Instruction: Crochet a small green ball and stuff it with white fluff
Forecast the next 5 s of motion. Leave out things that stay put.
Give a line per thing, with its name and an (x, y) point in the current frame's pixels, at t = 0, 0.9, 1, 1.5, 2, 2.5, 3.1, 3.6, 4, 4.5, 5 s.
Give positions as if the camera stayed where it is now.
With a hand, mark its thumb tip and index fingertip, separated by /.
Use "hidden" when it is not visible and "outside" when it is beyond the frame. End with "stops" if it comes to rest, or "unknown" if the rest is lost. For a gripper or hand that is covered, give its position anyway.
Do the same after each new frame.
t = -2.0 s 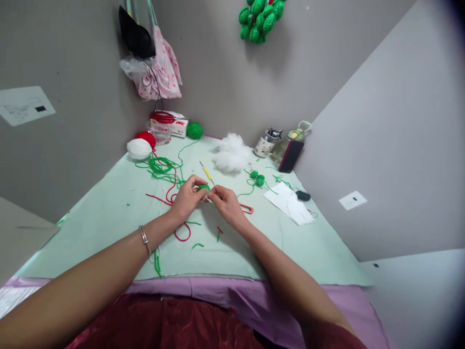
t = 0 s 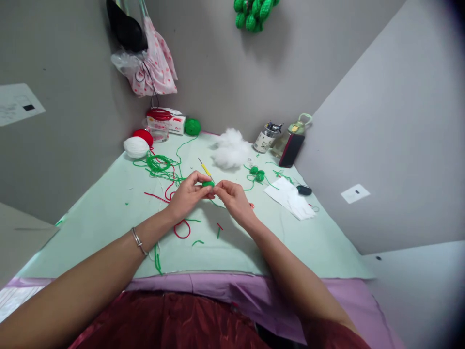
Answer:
small green crocheted ball: (209, 184) (209, 187) (207, 188) (207, 183) (211, 184) (209, 185) (190, 168) (195, 174) (198, 179) (201, 180) (204, 181)
yellow-handled crochet hook: (206, 170) (206, 170) (206, 170) (206, 170) (206, 170) (206, 170) (206, 170) (211, 166) (219, 188) (222, 198) (226, 201)
left hand: (215, 187)/(208, 184) (217, 189)/(208, 186) (216, 191)/(207, 187) (215, 185)/(205, 182) (217, 186)/(214, 181) (213, 187)/(208, 181) (196, 170)/(189, 164) (199, 178)/(198, 170) (204, 182)/(201, 175) (207, 185)/(205, 179) (210, 186)/(209, 181)
right hand: (211, 188)/(214, 198) (213, 189)/(215, 198) (210, 194)/(212, 201) (218, 180)/(221, 186) (214, 187)/(218, 195) (207, 193)/(210, 199) (210, 166)/(210, 163) (207, 168)/(208, 168) (219, 191)/(210, 192) (209, 194)/(207, 200) (214, 188)/(210, 196)

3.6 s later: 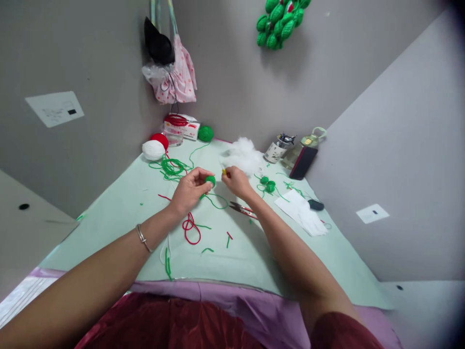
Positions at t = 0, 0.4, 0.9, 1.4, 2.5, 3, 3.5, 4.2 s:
small green crocheted ball: (210, 181) (213, 186) (216, 187) (218, 189) (220, 190) (225, 191) (218, 191) (220, 191)
yellow-handled crochet hook: (225, 174) (236, 198) (236, 208) (240, 211) (241, 196) (241, 194) (240, 215) (242, 217)
left hand: (214, 185)/(213, 178) (218, 189)/(216, 183) (221, 193)/(219, 186) (224, 194)/(223, 188) (225, 193)/(217, 187) (230, 194)/(226, 188) (226, 194)/(220, 190) (226, 195)/(223, 189)
right hand: (219, 175)/(220, 175) (233, 200)/(223, 201) (223, 202)/(220, 208) (228, 197)/(223, 204) (225, 193)/(226, 200) (227, 189)/(233, 197) (230, 196)/(221, 206) (229, 200)/(225, 208)

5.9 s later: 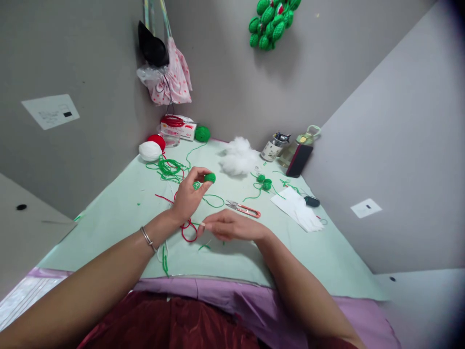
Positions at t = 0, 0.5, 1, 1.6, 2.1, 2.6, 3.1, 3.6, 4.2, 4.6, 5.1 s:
small green crocheted ball: (210, 178) (215, 183) (215, 187) (216, 192) (215, 190) (217, 199) (214, 187) (214, 187) (209, 187) (210, 187) (213, 189)
yellow-handled crochet hook: (222, 230) (244, 195) (243, 193) (241, 192) (241, 192) (241, 192) (241, 192) (239, 191) (235, 214) stops
left hand: (212, 182)/(212, 174) (218, 184)/(213, 179) (221, 190)/(217, 185) (221, 194)/(216, 189) (219, 195)/(215, 189) (225, 193)/(220, 198) (221, 189)/(217, 187) (221, 190)/(220, 182) (214, 189)/(217, 188) (214, 190)/(219, 186) (215, 191)/(222, 191)
right hand: (208, 222)/(203, 233) (217, 194)/(215, 192) (232, 183)/(231, 188) (220, 198)/(221, 206) (217, 199)/(224, 209) (226, 187)/(226, 199) (220, 197)/(220, 208) (239, 191)/(238, 185) (220, 197)/(214, 201) (220, 197)/(214, 201) (216, 200)/(214, 203)

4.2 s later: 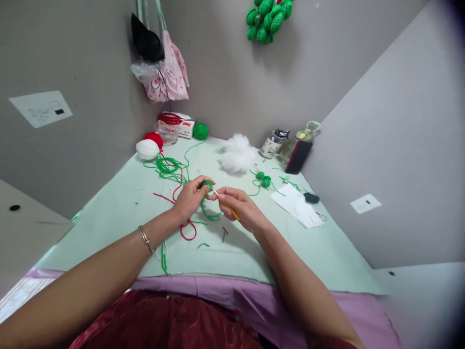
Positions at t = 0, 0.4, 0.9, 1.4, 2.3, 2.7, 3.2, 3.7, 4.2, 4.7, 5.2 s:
small green crocheted ball: (207, 184) (208, 185) (211, 187) (207, 181) (200, 171) (175, 158) (167, 156) (167, 158) (201, 178) (202, 181) (206, 185)
yellow-handled crochet hook: (233, 211) (233, 210) (232, 210) (236, 213) (233, 190) (234, 198) (328, 187) (277, 199) (258, 205) (258, 199) (258, 192)
left hand: (212, 187)/(215, 185) (212, 187)/(217, 183) (213, 188)/(220, 188) (207, 185)/(214, 178) (206, 173)/(206, 170) (185, 158)/(177, 155) (175, 154)/(171, 152) (170, 147)/(172, 151) (208, 180)/(206, 175) (211, 185)/(208, 180) (214, 186)/(211, 182)
right hand: (218, 195)/(212, 199) (217, 194)/(212, 199) (214, 198)/(213, 201) (217, 195)/(207, 201) (218, 193)/(216, 190) (222, 197)/(218, 205) (330, 191)/(317, 207) (269, 205)/(267, 203) (250, 202)/(239, 207) (266, 199)/(256, 197) (264, 203)/(260, 210)

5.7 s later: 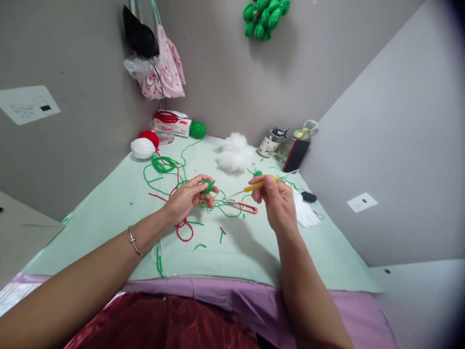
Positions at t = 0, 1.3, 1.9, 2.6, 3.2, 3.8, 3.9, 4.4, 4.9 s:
small green crocheted ball: (208, 187) (243, 209) (238, 213) (229, 212) (230, 222) (229, 219) (230, 221) (225, 223) (225, 229)
yellow-handled crochet hook: (256, 186) (266, 216) (264, 224) (250, 224) (265, 234) (264, 236) (269, 227) (275, 223) (276, 214)
left hand: (212, 184)/(211, 183) (201, 178)/(195, 204) (229, 215)/(225, 216) (229, 213)/(241, 192) (238, 232)/(235, 188) (237, 230)/(224, 181) (237, 232)/(224, 181) (228, 231)/(232, 186) (225, 233)/(239, 198)
right hand: (267, 174)/(249, 186) (248, 207)/(243, 201) (246, 206)/(242, 202) (237, 205)/(231, 199) (243, 220)/(242, 213) (245, 221)/(242, 212) (247, 220)/(242, 213) (254, 217)/(244, 215) (259, 216)/(246, 219)

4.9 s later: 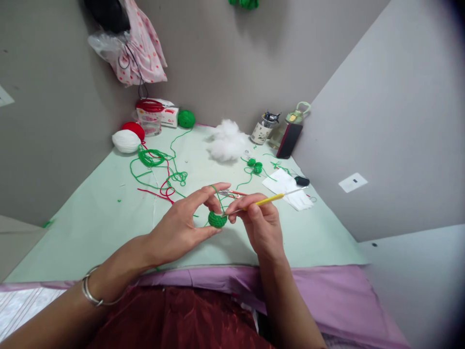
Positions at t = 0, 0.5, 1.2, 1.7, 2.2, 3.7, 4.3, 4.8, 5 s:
small green crocheted ball: (217, 219) (214, 219) (217, 213) (211, 210) (217, 218) (220, 220) (224, 220) (223, 228) (222, 230)
yellow-handled crochet hook: (267, 201) (262, 207) (265, 242) (235, 264) (252, 258) (280, 228) (273, 225) (269, 234) (267, 231)
left hand: (218, 223)/(229, 187) (212, 222)/(218, 219) (217, 219)/(220, 191) (212, 214)/(217, 191) (226, 224)/(213, 183) (225, 230)/(225, 188) (222, 217)/(231, 200) (226, 227)/(228, 198) (226, 229)/(228, 191)
right hand: (250, 203)/(237, 208) (238, 211)/(227, 217) (238, 228)/(225, 224) (223, 230)/(213, 219) (229, 227)/(218, 223) (254, 219)/(246, 217) (243, 216)/(235, 216) (238, 220)/(230, 221) (236, 223)/(227, 225)

